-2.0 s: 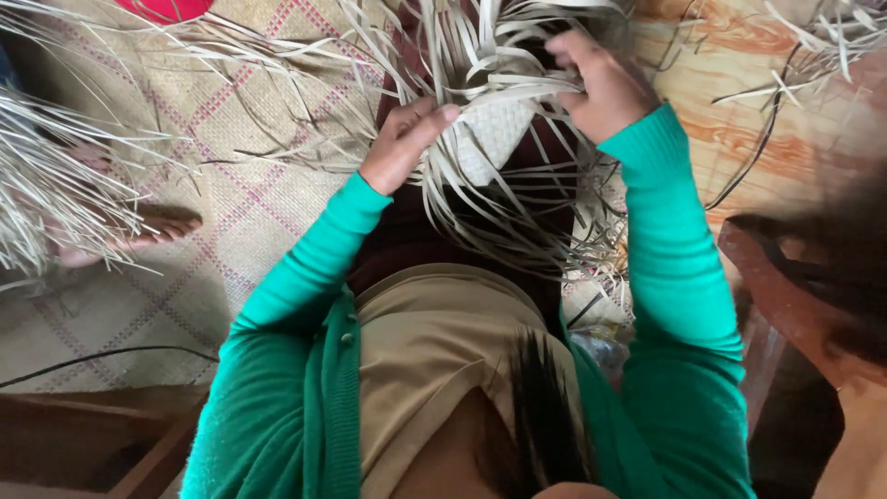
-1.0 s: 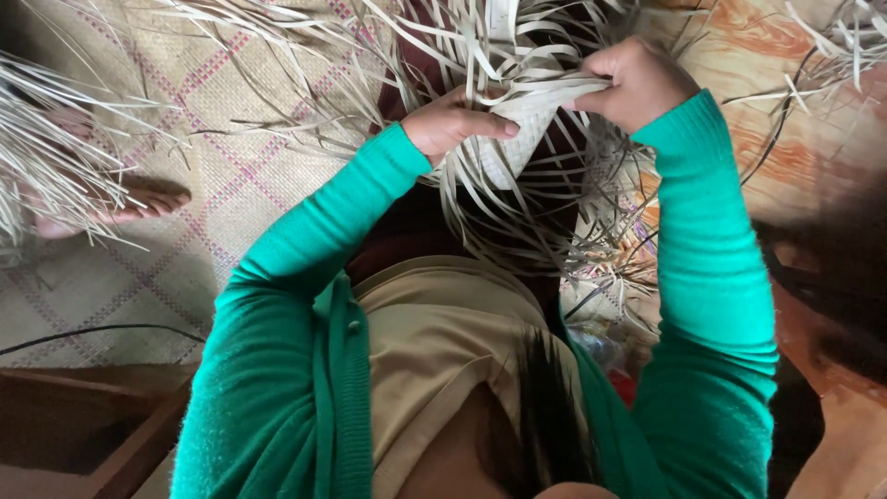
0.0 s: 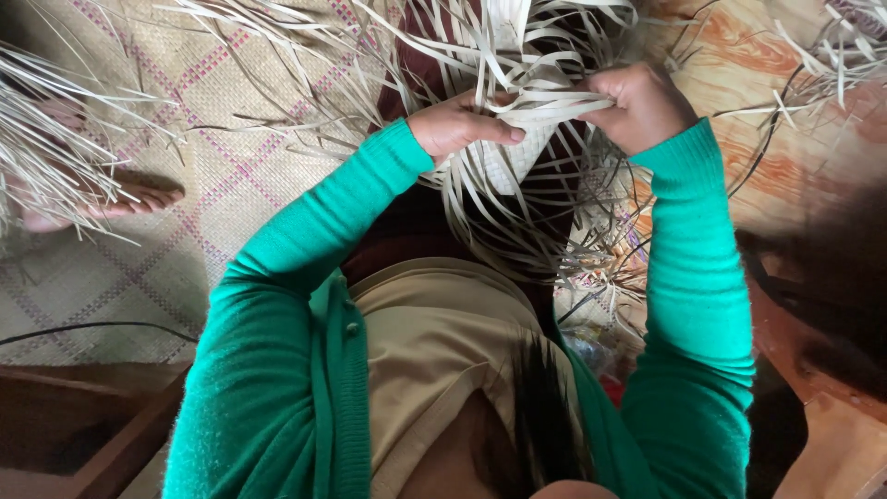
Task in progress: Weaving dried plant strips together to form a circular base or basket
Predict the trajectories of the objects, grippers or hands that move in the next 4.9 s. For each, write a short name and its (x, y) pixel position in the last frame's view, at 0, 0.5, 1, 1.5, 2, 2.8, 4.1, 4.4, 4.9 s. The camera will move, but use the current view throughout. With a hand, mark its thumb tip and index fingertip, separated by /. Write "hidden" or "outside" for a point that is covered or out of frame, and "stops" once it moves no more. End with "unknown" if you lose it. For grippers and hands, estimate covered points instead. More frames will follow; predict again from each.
partly woven straw basket: (521, 108) (528, 104) (529, 101) (526, 101) (528, 99) (526, 90) (494, 143) (528, 104) (533, 93)
left hand: (511, 137)/(515, 105) (523, 135)/(538, 116) (525, 133)/(539, 118) (532, 135)/(552, 110) (531, 135)/(553, 111) (510, 130)/(510, 111) (511, 156)/(496, 161) (505, 141)/(514, 145) (517, 139)/(518, 138)
right hand: (584, 115)/(579, 101) (582, 123)/(578, 99) (590, 121)/(585, 108) (564, 124)/(568, 106) (577, 122)/(584, 115) (644, 490)/(611, 421) (514, 124)/(519, 76) (534, 136)/(537, 132) (538, 145)/(565, 120)

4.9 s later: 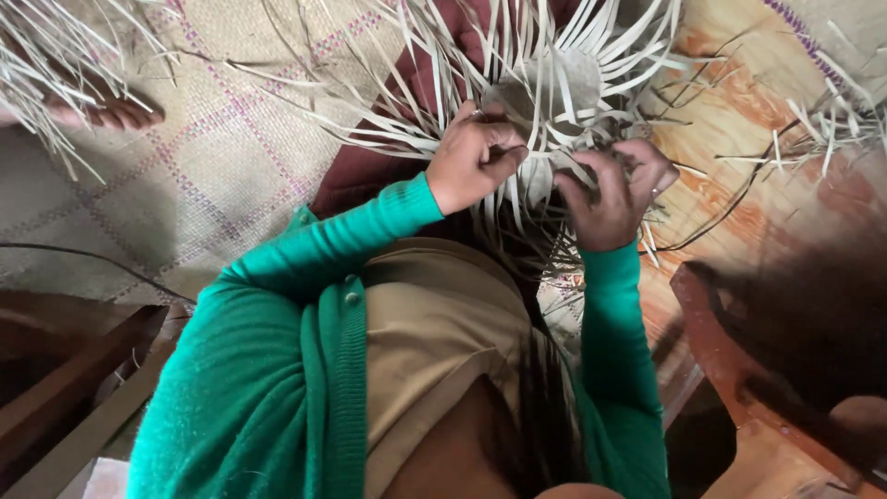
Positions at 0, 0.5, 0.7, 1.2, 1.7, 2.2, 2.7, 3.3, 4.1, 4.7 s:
right hand: (548, 169)/(577, 151) (538, 171)/(545, 157) (612, 180)/(605, 170) (529, 189)/(539, 158) (525, 172)/(531, 171) (521, 184)/(512, 178) (536, 119)/(531, 122) (535, 148)/(549, 153) (542, 127)/(543, 127) (539, 154)/(546, 149)

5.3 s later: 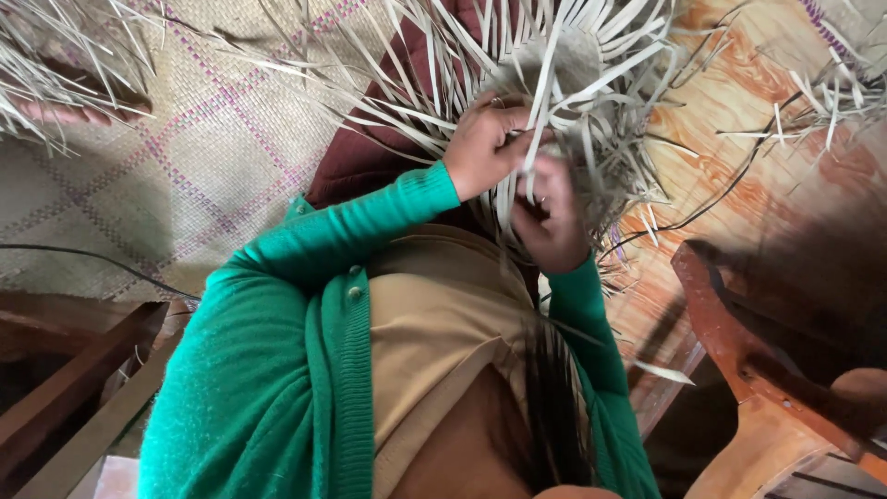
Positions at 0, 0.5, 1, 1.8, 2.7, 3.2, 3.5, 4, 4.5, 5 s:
partly woven straw basket: (552, 97) (549, 97) (559, 100) (551, 119) (551, 93) (556, 90) (558, 84) (565, 90) (558, 94) (580, 87)
left hand: (534, 144)/(548, 128) (543, 128)/(533, 141) (519, 142)/(528, 136) (504, 145)/(522, 138) (550, 131)/(555, 98) outside unknown
right hand: (519, 216)/(519, 172) (584, 315)/(616, 308) (574, 144)/(582, 118) (562, 162)/(568, 144) (559, 126)/(565, 114) (563, 131)/(574, 126) (571, 124)/(582, 117) (571, 127)/(582, 119) (573, 123)/(578, 121) (580, 119)/(585, 114)

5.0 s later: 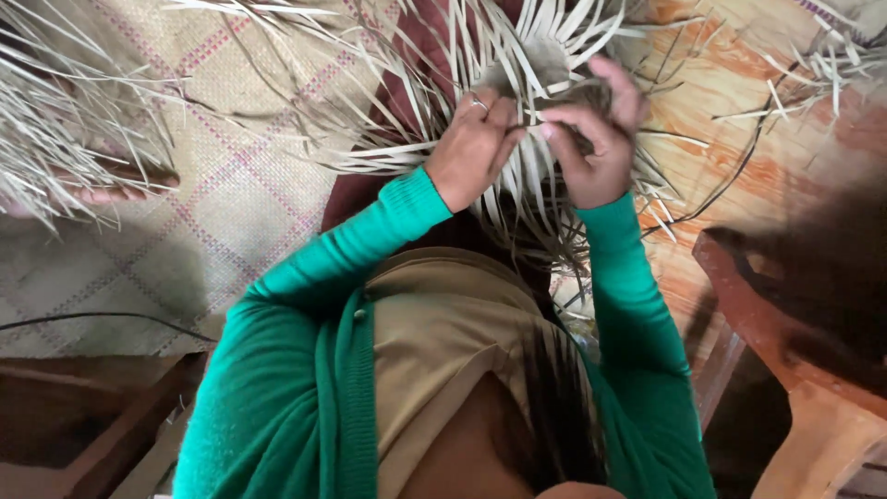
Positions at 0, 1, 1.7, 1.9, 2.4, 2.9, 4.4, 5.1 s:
partly woven straw basket: (538, 100) (521, 117) (510, 107) (510, 105) (524, 105) (528, 107) (520, 121) (520, 120)
left hand: (520, 133)/(512, 120) (505, 150)/(502, 157) (504, 154)/(498, 163) (504, 151)/(499, 159) (517, 152)/(511, 160) (511, 159)/(505, 160) (526, 158)/(516, 161) (538, 173)/(524, 162)
right hand: (542, 129)/(546, 123) (510, 141)/(516, 136) (521, 214)/(530, 192) (539, 168)/(563, 138) (530, 168)/(521, 171) (542, 150)/(550, 125) (529, 176)/(544, 174) (547, 162)/(543, 176)

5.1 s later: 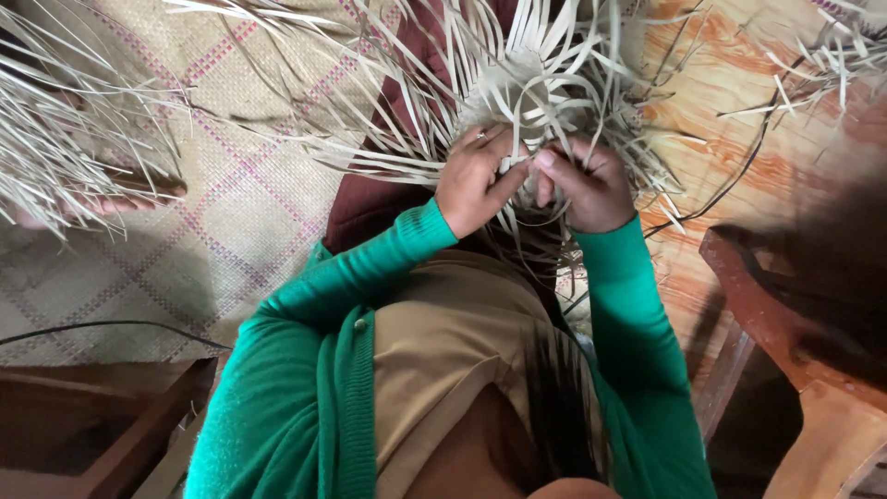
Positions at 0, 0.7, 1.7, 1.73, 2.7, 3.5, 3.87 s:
partly woven straw basket: (516, 114) (514, 106) (505, 96) (505, 96) (502, 102) (526, 92) (527, 85)
left hand: (536, 166)/(521, 156) (528, 144)/(515, 149) (505, 136)/(517, 106) (505, 136)/(515, 104) unknown
right hand: (545, 155)/(542, 169) (565, 125)/(624, 83) (511, 132)/(511, 132) (512, 131)/(512, 131) (516, 133)/(493, 126) (557, 89)/(552, 93) (564, 77)/(568, 79)

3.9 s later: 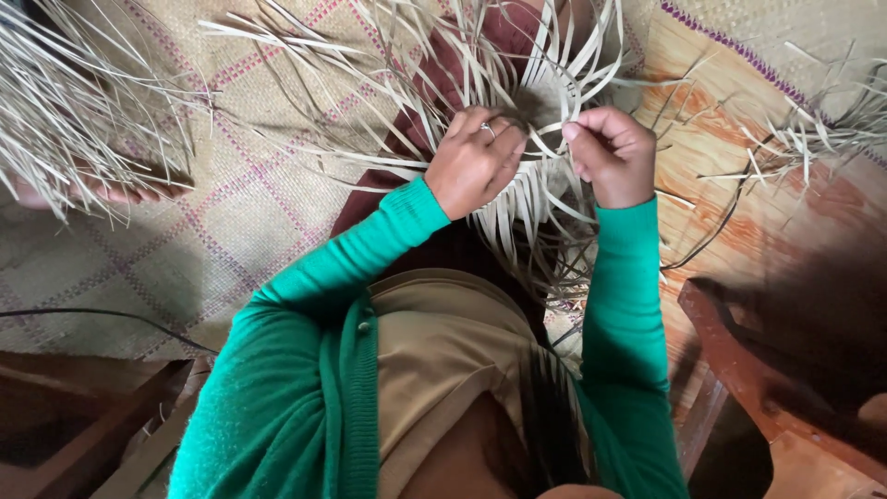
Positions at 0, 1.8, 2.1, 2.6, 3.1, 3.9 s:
left hand: (526, 146)/(521, 146) (385, 18)/outside (523, 154)/(537, 138) (529, 157)/(537, 141) (521, 169)/(508, 162) (511, 181)/(521, 174)
right hand: (569, 129)/(572, 132) (579, 131)/(592, 106) (568, 184)/(570, 177) (533, 202)/(534, 194) (541, 189)/(540, 178) (561, 151)/(547, 153)

